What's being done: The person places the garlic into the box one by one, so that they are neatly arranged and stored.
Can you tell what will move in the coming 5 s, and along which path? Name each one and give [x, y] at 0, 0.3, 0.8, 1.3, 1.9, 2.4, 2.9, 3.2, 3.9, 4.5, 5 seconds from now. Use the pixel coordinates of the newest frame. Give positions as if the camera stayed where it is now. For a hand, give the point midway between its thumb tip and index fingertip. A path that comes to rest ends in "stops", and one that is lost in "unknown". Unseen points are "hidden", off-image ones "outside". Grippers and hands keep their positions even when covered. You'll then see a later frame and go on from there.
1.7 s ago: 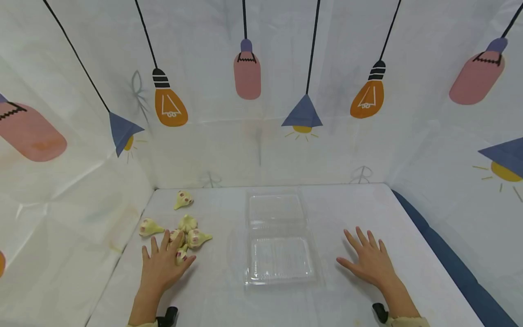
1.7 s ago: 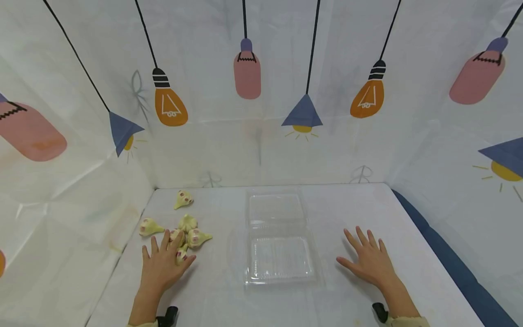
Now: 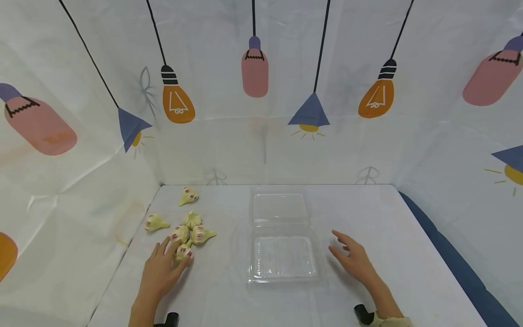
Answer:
garlic bulb: [184, 252] [184, 252] [182, 254] [182, 256] [190, 264] [191, 261] [191, 260] [190, 261] [191, 264] [200, 252] [210, 249]
left hand: [183, 252] [182, 253] [181, 256] [182, 259] [186, 269] [189, 266] [189, 267] [188, 267] [188, 261] [193, 253] [203, 248]
right hand: [333, 243] [327, 243] [322, 242] [319, 242] stops

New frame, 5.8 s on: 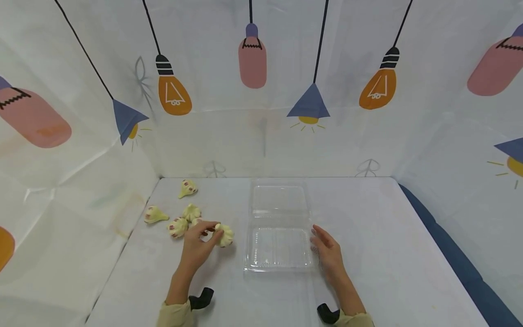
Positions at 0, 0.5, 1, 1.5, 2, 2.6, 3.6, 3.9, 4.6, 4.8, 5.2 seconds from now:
garlic bulb: [224, 235] [239, 229] [254, 226] [270, 225] [280, 227] [291, 229] [301, 232] stops
left hand: [221, 231] [236, 224] [254, 220] [271, 219] [282, 220] [294, 222] [306, 225] [307, 227] [308, 231] stops

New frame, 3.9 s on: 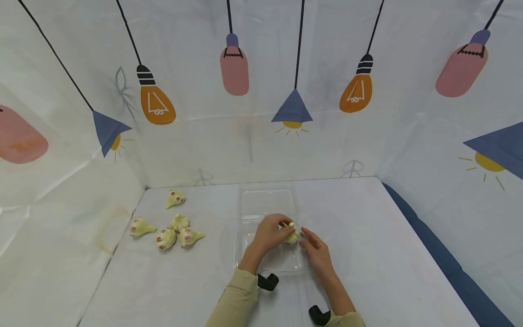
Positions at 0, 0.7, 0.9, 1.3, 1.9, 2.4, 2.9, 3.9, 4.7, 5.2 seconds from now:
left hand: [295, 229] [297, 232] [297, 232] [297, 233] [297, 233] [296, 232] [283, 232] [233, 223] [183, 205] [169, 212]

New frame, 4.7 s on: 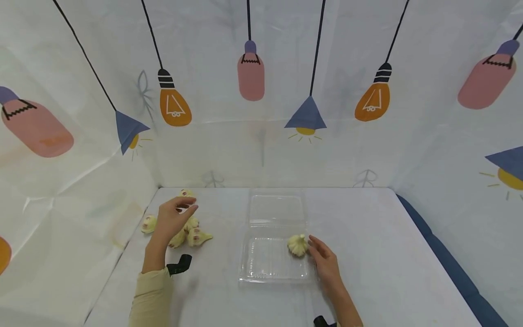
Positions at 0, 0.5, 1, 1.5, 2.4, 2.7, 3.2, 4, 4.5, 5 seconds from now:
garlic bulb: [192, 223] [192, 223] [192, 223] [192, 223] [189, 220] [191, 216] [204, 217] [227, 226] [240, 232] [254, 238]
left hand: [194, 206] [180, 212] [180, 216] [184, 217] [183, 214] [184, 210] [199, 211] [223, 221] [237, 226] [251, 233]
right hand: [312, 245] [312, 244] [312, 242] [312, 238] [312, 234] stops

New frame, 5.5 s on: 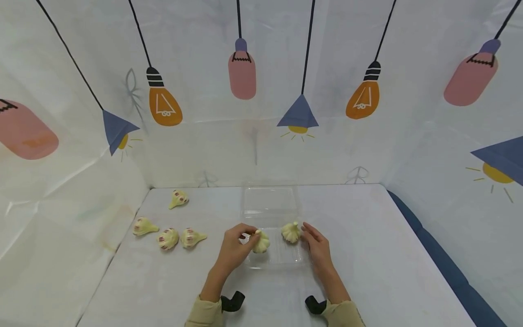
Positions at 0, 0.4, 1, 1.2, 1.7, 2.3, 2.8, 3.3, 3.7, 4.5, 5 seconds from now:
garlic bulb: [261, 242] [271, 244] [285, 248] [289, 249] [293, 251] stops
left hand: [260, 237] [271, 239] [286, 242] [289, 243] [294, 244] [296, 245] [299, 247] [300, 248] [300, 248] [300, 248] [295, 249]

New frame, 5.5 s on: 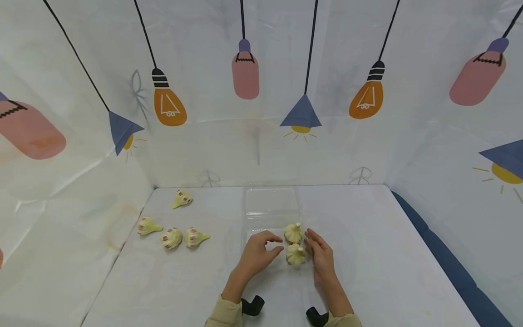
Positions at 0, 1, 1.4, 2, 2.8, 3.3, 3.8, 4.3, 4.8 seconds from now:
garlic bulb: [195, 238] [195, 238] [195, 238] [195, 238] [197, 237] [200, 238] [205, 239] [208, 242] [217, 239]
left hand: [284, 247] [239, 241] [218, 237] [203, 236] [201, 237] [202, 237] [204, 235] [206, 237] [214, 235]

